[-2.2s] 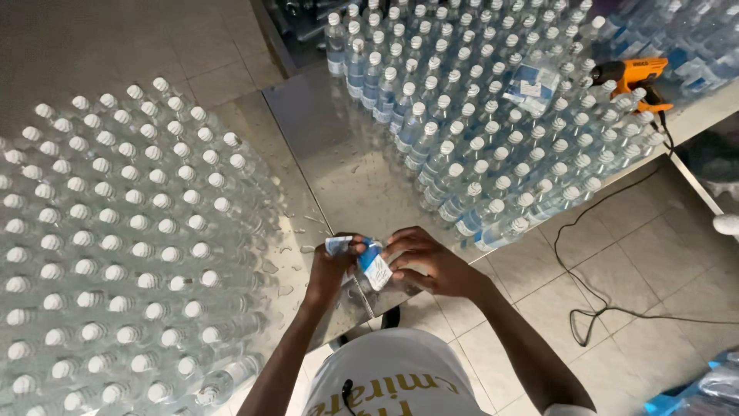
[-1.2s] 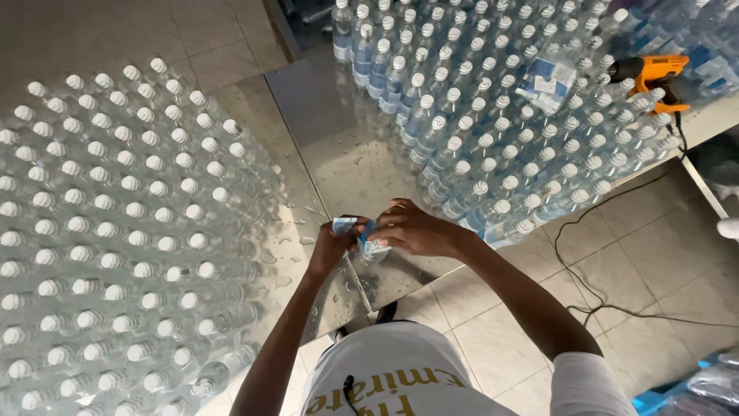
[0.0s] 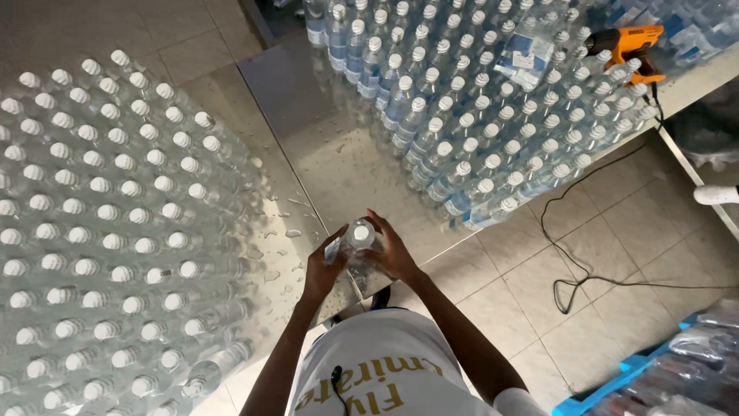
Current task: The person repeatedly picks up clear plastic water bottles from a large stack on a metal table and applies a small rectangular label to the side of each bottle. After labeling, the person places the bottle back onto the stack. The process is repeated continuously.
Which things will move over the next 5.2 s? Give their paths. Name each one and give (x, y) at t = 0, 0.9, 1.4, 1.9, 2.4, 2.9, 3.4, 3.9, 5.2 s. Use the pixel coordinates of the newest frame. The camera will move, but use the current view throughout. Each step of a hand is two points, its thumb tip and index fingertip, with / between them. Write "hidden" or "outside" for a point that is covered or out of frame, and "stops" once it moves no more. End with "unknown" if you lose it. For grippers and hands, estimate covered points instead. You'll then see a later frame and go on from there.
clear water bottle with white cap: (360, 243) (397, 243) (387, 245) (373, 248) (372, 244) (369, 245) stops
left hand: (348, 252)/(345, 227) (353, 249)/(349, 230) (347, 247)/(346, 234) (344, 245)/(346, 228) (344, 241)/(347, 228) (348, 237)/(348, 232) (350, 242)/(349, 232) (351, 243)/(350, 232) (345, 240)/(347, 239)
right hand: (356, 255)/(368, 209) (364, 251)/(373, 211) (361, 251)/(368, 212) (358, 254)/(366, 215) (369, 249)/(368, 208) (365, 247)/(365, 211) (363, 248)/(363, 214) (362, 249)/(362, 217) (359, 253)/(367, 224)

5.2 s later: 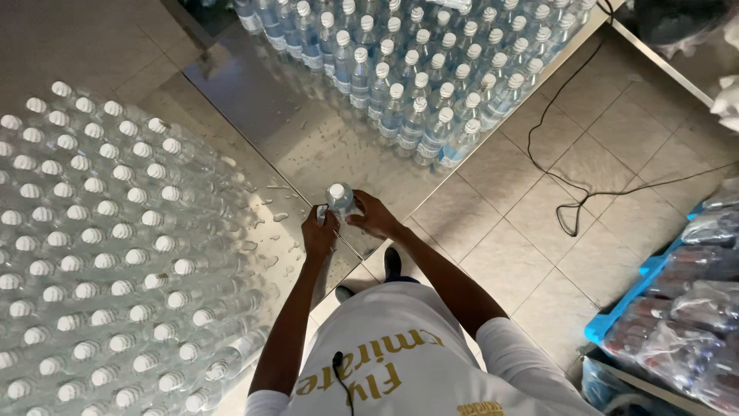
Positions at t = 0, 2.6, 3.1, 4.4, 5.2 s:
clear water bottle with white cap: (339, 200) (224, 11) stops
clear water bottle with white cap: (194, 163) (194, 163) (209, 164) (354, 190) (354, 190)
bunch of blue and white labels: (321, 214) (293, 317) (276, 305) (317, 241) (345, 219)
left hand: (328, 212)/(330, 211) (298, 300)/(303, 293) (289, 292)/(290, 285) (308, 222)/(308, 214) (331, 196)/(336, 187)
right hand: (343, 219)/(344, 191) (229, 113)/(211, 85) (217, 183)/(218, 155) (447, 297)/(461, 270) (435, 229)/(414, 219)

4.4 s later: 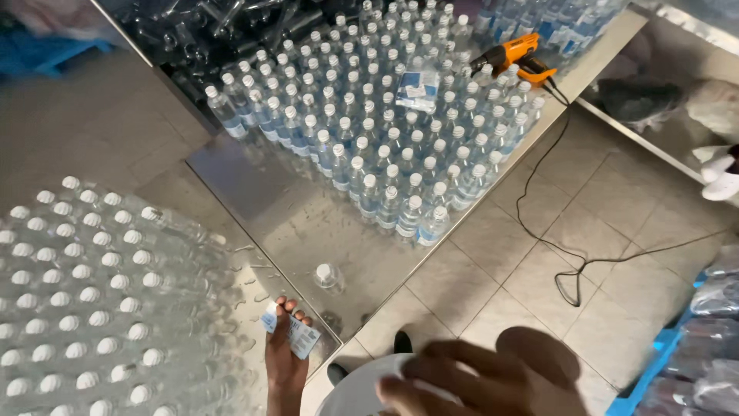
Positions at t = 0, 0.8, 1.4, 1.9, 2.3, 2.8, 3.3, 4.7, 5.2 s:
bunch of blue and white labels: (290, 329) (316, 307) (315, 310) (317, 314) (318, 315) (308, 308) (290, 262) (308, 292) (319, 292)
blue and white sleeve label: hidden hidden hidden (314, 310) (322, 307) (322, 312) (309, 259) (330, 289) (331, 290)
left hand: (281, 310)/(283, 301) (302, 285)/(309, 275) (287, 297)/(311, 279) (292, 296)/(313, 283) (334, 316)/(338, 315) (329, 310)/(333, 300) (304, 255)/(306, 250) (314, 290)/(318, 277) (327, 294)/(325, 279)
right hand: outside/(390, 390) (393, 326)/(372, 317) (324, 313)/(327, 291) (332, 305)/(334, 296) (341, 306)/(339, 298) (346, 311)/(346, 307) (329, 249)/(332, 248) (335, 296)/(327, 251) (338, 297)/(334, 256)

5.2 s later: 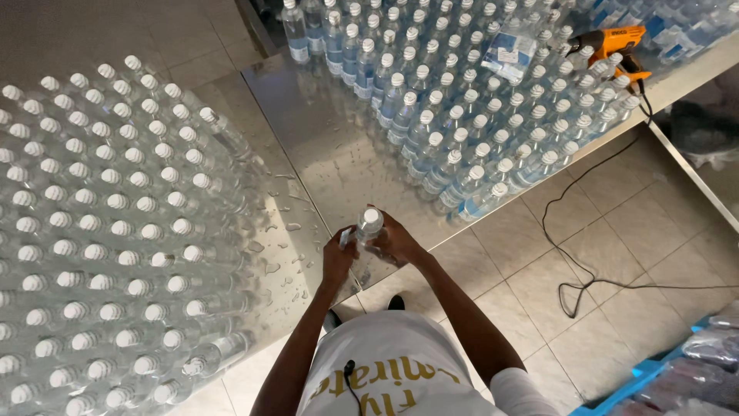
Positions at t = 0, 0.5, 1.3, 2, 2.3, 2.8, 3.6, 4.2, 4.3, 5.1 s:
clear water bottle with white cap: (369, 226) (368, 228) (369, 228) (307, 68) (304, 45) (308, 43) (311, 37) stops
clear water bottle with white cap: (229, 136) (229, 136) (229, 136) (229, 136) (229, 136) (229, 136) (291, 174) (357, 222) stops
bunch of blue and white labels: (345, 237) (345, 239) (352, 239) (278, 292) (298, 312) (292, 323) (286, 322) (315, 266) (320, 266) (325, 249)
blue and white sleeve label: (368, 236) (366, 237) (366, 235) (308, 81) (304, 60) (309, 58) stops
left hand: (353, 240)/(354, 226) (354, 244)/(355, 230) (358, 239)/(357, 232) (290, 282)/(292, 278) (311, 300)/(310, 294) (303, 307)/(303, 304) (280, 308)/(289, 296) (314, 243)/(323, 234) (320, 241)/(327, 233) (339, 239)/(347, 241)
right hand: (366, 245)/(370, 205) (368, 245)/(368, 211) (364, 240)/(379, 207) (304, 90)/(322, 64) (307, 86)/(314, 61) (301, 97)/(310, 72) (285, 191)/(293, 168) (367, 243)/(389, 208) (373, 245)/(382, 231) (363, 247)/(359, 241)

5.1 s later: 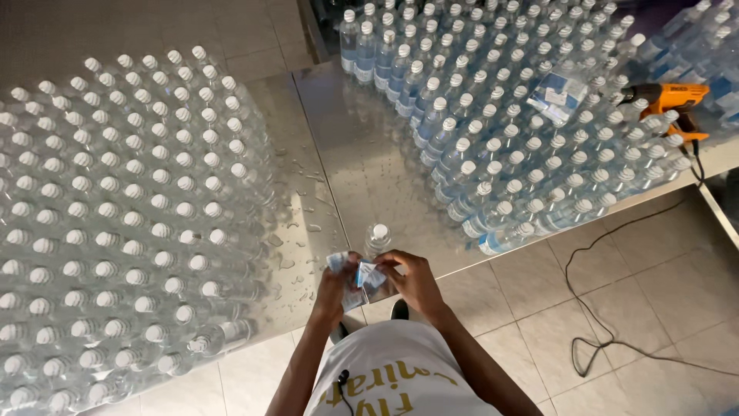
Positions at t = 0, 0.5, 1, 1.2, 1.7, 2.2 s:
bunch of blue and white labels: (339, 262) (334, 256) (340, 221) (341, 231) (341, 229) (345, 227)
blue and white sleeve label: (369, 275) (369, 262) (374, 219) (373, 228) stops
left hand: (355, 255)/(362, 258) (357, 253)/(357, 248) (360, 215)/(359, 212) (359, 225)/(360, 222) stops
right hand: (377, 269)/(374, 262) (385, 272)/(388, 270) (389, 213)/(392, 213) (391, 226)/(391, 228) (390, 237)/(393, 240) (381, 258)/(385, 237)

